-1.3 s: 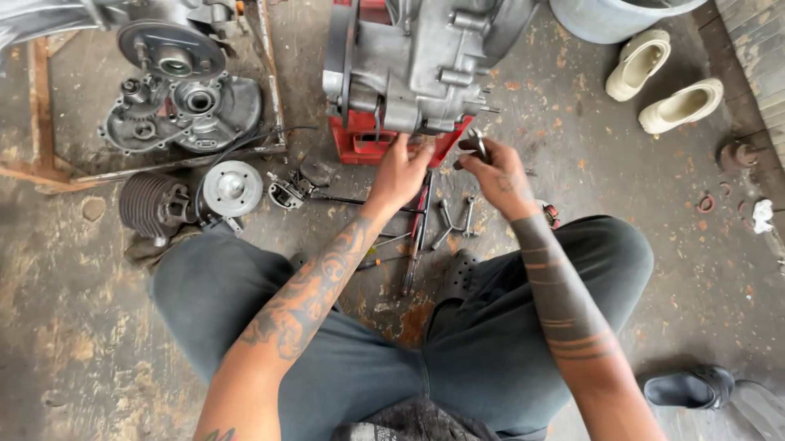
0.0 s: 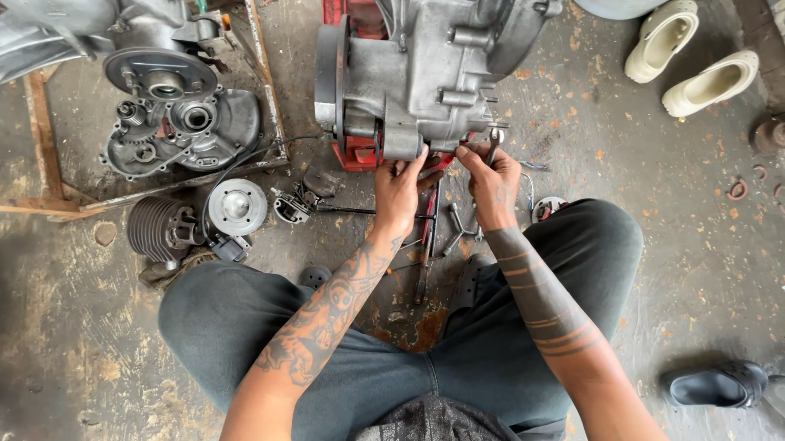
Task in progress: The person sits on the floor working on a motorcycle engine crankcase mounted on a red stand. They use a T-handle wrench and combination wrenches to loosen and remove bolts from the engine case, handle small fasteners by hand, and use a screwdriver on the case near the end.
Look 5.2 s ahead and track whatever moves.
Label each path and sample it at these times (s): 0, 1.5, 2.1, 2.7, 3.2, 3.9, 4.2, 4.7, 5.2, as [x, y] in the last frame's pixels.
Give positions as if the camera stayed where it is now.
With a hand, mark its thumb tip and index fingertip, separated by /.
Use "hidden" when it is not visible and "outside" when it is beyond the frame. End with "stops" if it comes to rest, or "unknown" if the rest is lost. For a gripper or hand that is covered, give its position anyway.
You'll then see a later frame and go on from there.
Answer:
silver combination wrench: [493, 149] [485, 151] [478, 152] [453, 173] [394, 203] [340, 211] [337, 218] [332, 207] [343, 195]
left hand: [426, 148]/[422, 146] [406, 158]/[405, 148] [398, 155]/[401, 161] [401, 181]/[404, 179] [373, 198]/[386, 203] [304, 208]/[309, 209] [306, 211]/[306, 208] [313, 203]/[315, 202] [291, 196]/[297, 198]
right hand: [460, 151]/[465, 150] [462, 152]/[467, 152] [454, 154]/[461, 154] [437, 172]/[442, 169] [376, 215]/[373, 208] [330, 227]/[331, 218] [329, 228]/[332, 220] [324, 219]/[326, 211] [333, 208]/[332, 200]

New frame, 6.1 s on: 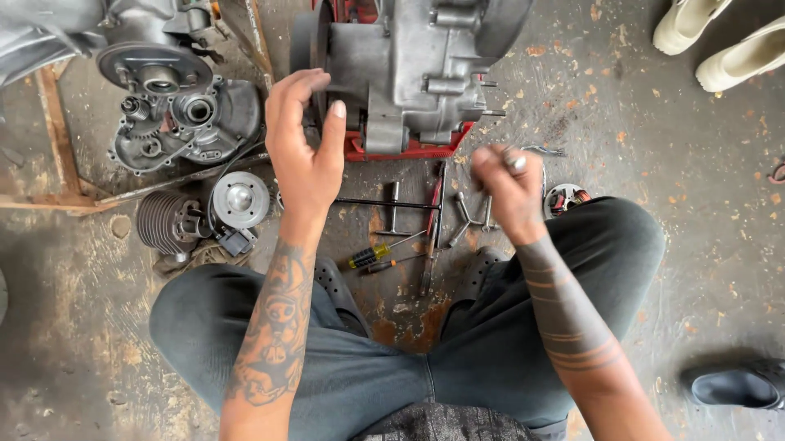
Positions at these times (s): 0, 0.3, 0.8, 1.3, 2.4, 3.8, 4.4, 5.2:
silver combination wrench: [505, 174] [549, 132] [515, 124] [505, 122] [483, 131] [505, 106] stops
gray aluminum engine crankcase: [415, 64] [415, 64] [415, 64] [412, 71] [402, 58] [406, 40] stops
left hand: [342, 106]/[329, 83] [378, 129]/[360, 100] [410, 158]/[388, 119] [413, 159]/[394, 119] [381, 159]/[363, 116] [425, 190]/[434, 175] [390, 161]/[382, 144] [402, 154]/[392, 147]
right hand: [481, 160]/[470, 172] [548, 99]/[540, 119] [497, 108]/[495, 118] [498, 108]/[493, 120] [466, 123]/[461, 136] [492, 100]/[481, 110] [496, 97]/[487, 104] [495, 94]/[484, 100]

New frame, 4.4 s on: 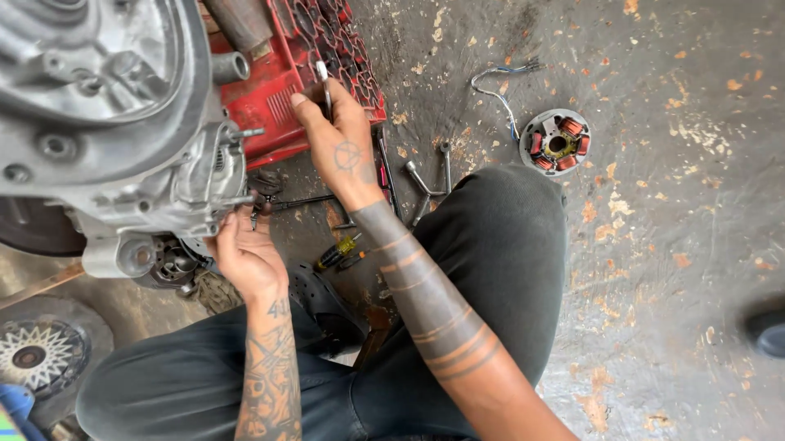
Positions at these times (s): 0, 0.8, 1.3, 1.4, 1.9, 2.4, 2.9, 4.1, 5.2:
silver combination wrench: [326, 93] [335, 92] [331, 107] [329, 110] [334, 99] [346, 91] outside [251, 34] [262, 47]
left hand: [231, 219]/[217, 203] [253, 198]/[247, 189] [260, 212]/[245, 201] [263, 218]/[240, 203] [285, 262]/[247, 235] [214, 301]/[214, 251] [191, 323]/[176, 311] [163, 96]/[146, 62] [183, 150]/[189, 129]
right hand: [302, 102]/[303, 111] [302, 96]/[302, 104] [300, 113]/[301, 119] [299, 118]/[299, 121] [297, 107]/[299, 108] [315, 99]/[318, 99] outside [217, 52]/[242, 35] [238, 68]/[266, 52]

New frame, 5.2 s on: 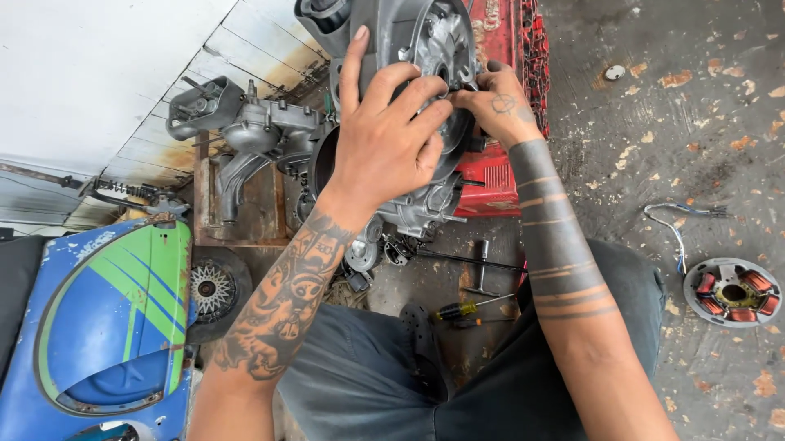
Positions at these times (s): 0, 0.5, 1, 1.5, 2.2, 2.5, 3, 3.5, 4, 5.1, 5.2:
silver combination wrench: [473, 88] [478, 81] [480, 90] [484, 91] [482, 93] [483, 93] [481, 95] [485, 100] [483, 93] stops
left hand: [434, 113]/[444, 103] [448, 112]/[455, 103] [444, 105]/[457, 98] [450, 101]/[463, 94] [453, 107]/[461, 98] [451, 107]/[459, 101] [448, 106]/[457, 98] [443, 106]/[455, 101] [436, 110]/[448, 104] stops

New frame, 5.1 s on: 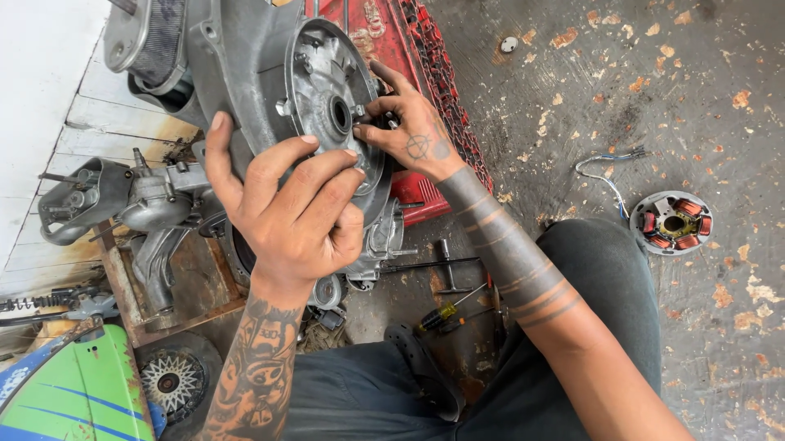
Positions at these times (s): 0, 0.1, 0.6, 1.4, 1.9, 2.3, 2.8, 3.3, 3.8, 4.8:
silver combination wrench: [390, 119] [390, 118] [386, 126] [390, 120] [396, 116] [397, 115] [394, 112] [390, 116] [401, 114] [357, 343]
left hand: [347, 181]/[360, 169] [350, 181]/[361, 170] [353, 176]/[363, 165] [352, 176]/[364, 162] [356, 180]/[370, 165] [358, 180]/[372, 163] [363, 181]/[372, 163] [362, 178]/[372, 161] [367, 182]/[376, 160] [244, 305]/[229, 296]
right hand: [360, 136]/[367, 124] [359, 133]/[369, 122] [360, 132]/[373, 124] [362, 131]/[373, 123] [365, 131]/[373, 122] [365, 132]/[373, 122] [366, 128]/[376, 119] [366, 128]/[383, 120] [377, 126]/[383, 121] [360, 373]/[346, 367]

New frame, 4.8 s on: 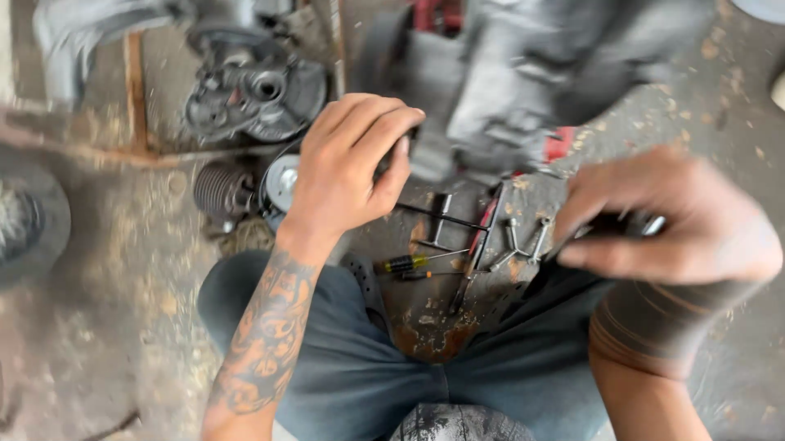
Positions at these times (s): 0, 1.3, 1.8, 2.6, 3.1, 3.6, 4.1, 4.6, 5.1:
silver combination wrench: [619, 229] [416, 213] [455, 182] [631, 43] [555, 41] [527, 54] [579, 62] [532, 68] [586, 73]
left hand: [402, 140]/[416, 117] [309, 166]/[305, 147] [470, 215]/[503, 175] [630, 74]/[628, 58] [562, 78]/outside [529, 97]/[526, 20] [574, 102]/[590, 13] [531, 108]/[537, 33] [581, 106]/[597, 40]
right hand: [580, 262]/[568, 251] [394, 218]/[397, 217] [474, 186]/[443, 196] [693, 81]/[677, 79] [660, 68]/[641, 56] [656, 82]/[647, 65] [623, 90]/[634, 73] [636, 97]/[638, 85] [630, 103]/[642, 83]

